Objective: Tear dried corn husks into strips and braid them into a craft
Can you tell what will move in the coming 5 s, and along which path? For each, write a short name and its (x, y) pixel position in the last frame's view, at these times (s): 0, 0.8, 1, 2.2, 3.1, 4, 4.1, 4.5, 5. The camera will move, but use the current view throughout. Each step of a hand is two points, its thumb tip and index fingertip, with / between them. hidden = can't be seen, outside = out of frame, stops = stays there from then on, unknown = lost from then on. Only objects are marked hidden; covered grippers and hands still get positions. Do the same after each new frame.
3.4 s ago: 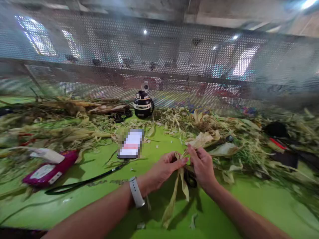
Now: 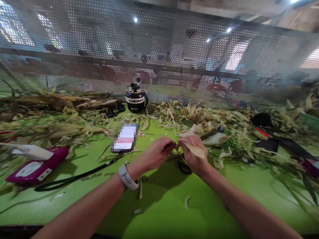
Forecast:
braid of dried corn husk strips: (180, 147) (180, 147) (180, 147) (176, 147) (174, 147) (174, 150) stops
left hand: (176, 146)/(172, 154) (178, 146)/(171, 144) (179, 148)/(171, 144) (174, 143)/(170, 140) (173, 146)/(170, 142) (176, 151)/(175, 144) (176, 151)/(177, 144) (175, 147)/(174, 142) (176, 148)/(175, 144)
right hand: (180, 144)/(176, 143) (180, 139)/(182, 146) (180, 140)/(183, 147) (181, 139)/(181, 140) (180, 138)/(178, 137) (177, 147)/(178, 152) (177, 148)/(177, 152) (177, 142)/(180, 143) (180, 141)/(177, 137)

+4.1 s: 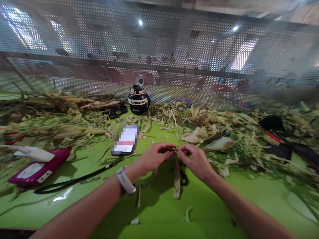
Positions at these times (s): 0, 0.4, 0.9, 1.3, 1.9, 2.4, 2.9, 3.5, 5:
braid of dried corn husk strips: (176, 154) (176, 152) (177, 153) (176, 155) (173, 154) (172, 154) (168, 152) (169, 156) (168, 157)
left hand: (178, 156)/(178, 148) (176, 151)/(175, 146) (177, 153)/(177, 149) (178, 153)/(176, 153) (171, 151)/(175, 152) (170, 151)/(172, 155) (168, 150)/(168, 150) (168, 151)/(170, 150) (172, 155)/(161, 166)
right hand: (179, 152)/(179, 157) (179, 147)/(182, 148) (182, 145)/(179, 141) (179, 148)/(174, 145) (175, 151)/(173, 148) (174, 149)/(173, 148) (171, 153)/(170, 145) (172, 152)/(172, 151) (173, 155)/(172, 157)

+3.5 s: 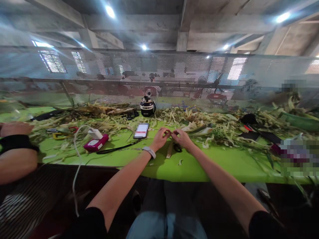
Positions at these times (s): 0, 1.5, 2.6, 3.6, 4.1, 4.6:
braid of dried corn husk strips: (170, 137) (169, 136) (162, 136) (161, 135) (164, 135) (164, 136)
left hand: (169, 133)/(170, 133) (171, 133)/(165, 141) (167, 132)/(165, 138) (163, 130)/(161, 133) (164, 130)/(164, 131) (167, 130)/(167, 130)
right hand: (172, 135)/(171, 135) (172, 135)/(171, 137) (182, 127)/(183, 130) (168, 138)/(167, 134) (169, 136)/(167, 137) (170, 137)/(171, 135)

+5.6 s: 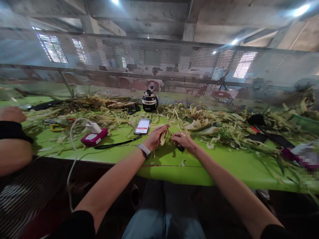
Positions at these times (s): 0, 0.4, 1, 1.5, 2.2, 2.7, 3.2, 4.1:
braid of dried corn husk strips: (166, 133) (165, 133) (170, 133) (176, 135) (177, 137) (174, 132) stops
left hand: (169, 127)/(168, 127) (166, 125)/(166, 125) (168, 128)/(169, 127) (173, 134)/(173, 131) (177, 137)/(176, 133) (171, 130)/(169, 127) (171, 130)/(169, 128) (170, 130)/(173, 129)
right hand: (171, 139)/(172, 142) (171, 142)/(172, 145) (172, 145)/(173, 149) (181, 128)/(177, 132) (181, 125)/(183, 130) (176, 132)/(179, 135) (168, 138)/(169, 139) (176, 134)/(178, 137)

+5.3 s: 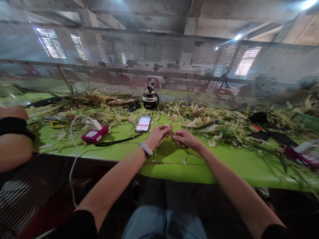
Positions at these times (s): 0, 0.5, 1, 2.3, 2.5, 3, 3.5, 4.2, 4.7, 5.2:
braid of dried corn husk strips: (170, 131) (169, 131) (169, 132) (178, 133) (178, 133) (178, 130) (178, 128) (171, 130) stops
left hand: (173, 127)/(170, 128) (173, 129)/(170, 127) (171, 127)/(168, 126) (176, 135)/(177, 132) (176, 134)/(177, 133) (177, 135)/(175, 130) (173, 131)/(174, 125) (169, 130)/(172, 122) (171, 131)/(174, 123) (174, 130)/(174, 128)
right hand: (171, 138)/(174, 141) (171, 139)/(174, 142) (170, 142)/(174, 144) (182, 121)/(183, 126) (182, 121)/(183, 128) (182, 122)/(184, 128) (184, 121)/(186, 130) (170, 135)/(171, 139) (170, 135)/(171, 139) (179, 133)/(179, 136)

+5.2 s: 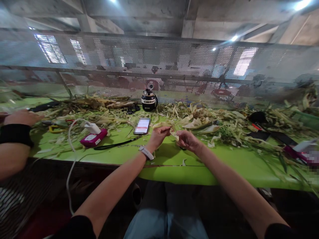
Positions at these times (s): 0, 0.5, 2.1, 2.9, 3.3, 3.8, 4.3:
braid of dried corn husk strips: (171, 131) (170, 137) (172, 134) (179, 144) (176, 135) (174, 136) (177, 135)
left hand: (173, 132)/(173, 129) (174, 130)/(173, 129) (175, 135)/(176, 133) (182, 148)/(176, 152) (173, 132)/(181, 129) (175, 133)/(177, 131) (172, 133)/(174, 129)
right hand: (178, 135)/(178, 138) (171, 147)/(175, 149) unknown

